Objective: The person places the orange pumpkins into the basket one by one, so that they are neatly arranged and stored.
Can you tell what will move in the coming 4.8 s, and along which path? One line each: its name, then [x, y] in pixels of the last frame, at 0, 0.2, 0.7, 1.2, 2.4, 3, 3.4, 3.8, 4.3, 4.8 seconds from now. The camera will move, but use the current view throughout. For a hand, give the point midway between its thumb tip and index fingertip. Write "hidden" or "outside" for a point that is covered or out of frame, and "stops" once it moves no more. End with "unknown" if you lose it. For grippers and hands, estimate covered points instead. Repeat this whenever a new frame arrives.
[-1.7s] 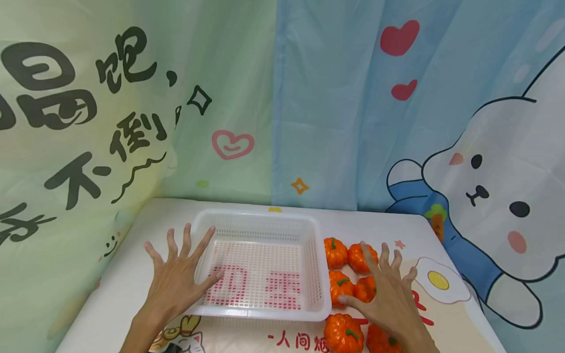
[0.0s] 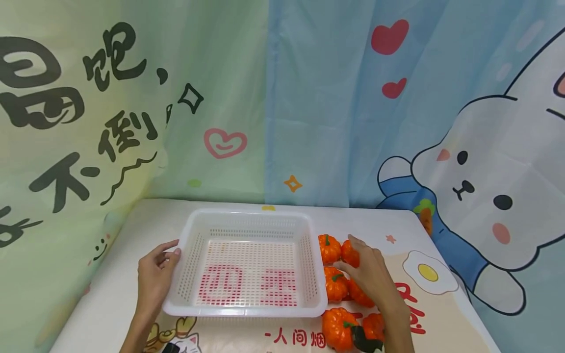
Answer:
right hand: [346, 247] [345, 249] [344, 245] [341, 244] [332, 243] [330, 243] [330, 244] [329, 243] [333, 239] [339, 240]

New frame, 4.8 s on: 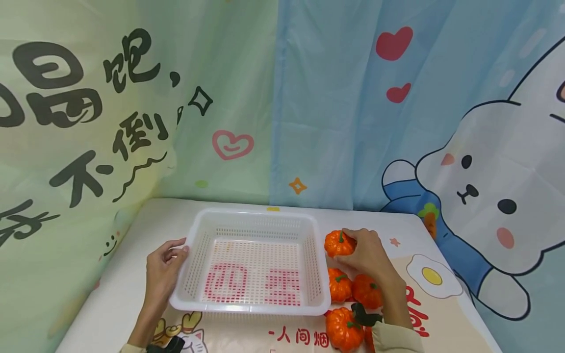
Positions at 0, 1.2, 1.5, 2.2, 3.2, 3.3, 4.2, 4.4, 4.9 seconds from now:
small orange pumpkin: [339, 244] [343, 248] [341, 248] [332, 251] [313, 256] [312, 257] [300, 263] [297, 264] [287, 267]
right hand: [343, 241] [345, 244] [343, 245] [334, 248] [316, 254] [315, 254] [303, 261] [300, 262] [290, 265]

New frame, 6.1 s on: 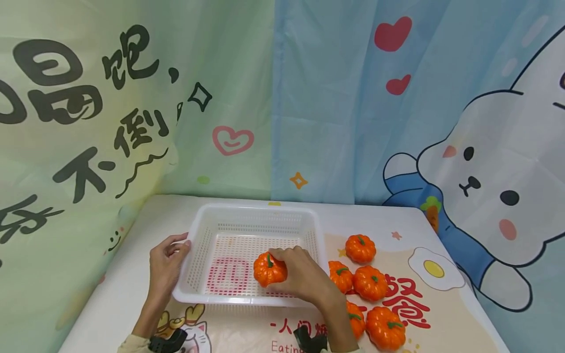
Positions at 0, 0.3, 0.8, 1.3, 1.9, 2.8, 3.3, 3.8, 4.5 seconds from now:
small orange pumpkin: [270, 269] [266, 271] [260, 272] [254, 274] [244, 276] [232, 276] [227, 276] [221, 277] [216, 279]
right hand: [274, 268] [270, 269] [266, 271] [258, 272] [250, 274] [241, 273] [235, 274] [230, 275] [225, 277]

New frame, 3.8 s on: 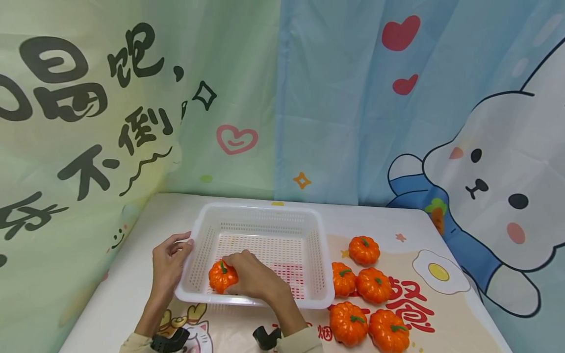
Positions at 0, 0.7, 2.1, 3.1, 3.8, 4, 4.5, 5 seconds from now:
right hand: [232, 274] [228, 276] [232, 273] [242, 265] [265, 259] [273, 256] [290, 251] [312, 247]

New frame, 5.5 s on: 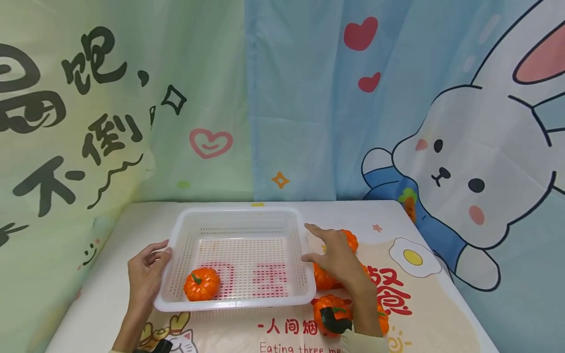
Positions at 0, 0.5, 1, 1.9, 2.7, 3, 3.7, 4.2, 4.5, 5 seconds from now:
right hand: [310, 238] [323, 237] [333, 239] [348, 239] stops

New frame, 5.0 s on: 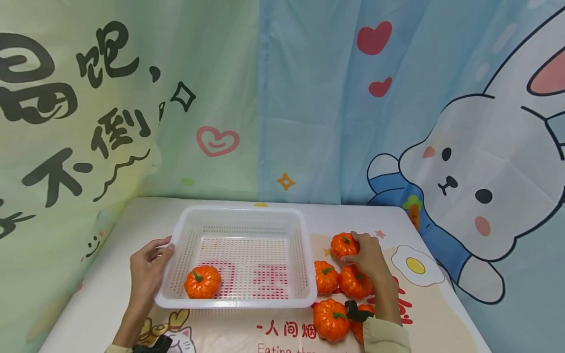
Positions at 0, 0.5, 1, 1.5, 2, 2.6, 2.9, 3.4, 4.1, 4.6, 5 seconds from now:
small orange pumpkin: [344, 246] [343, 245] [340, 246] [341, 246] [340, 244] [338, 243] [337, 242] [335, 242] [333, 239] [329, 239] [326, 240]
right hand: [351, 242] [350, 242] [346, 243] [347, 243] [346, 241] [345, 240] [343, 240] [342, 238] [340, 236] [336, 236] [332, 237]

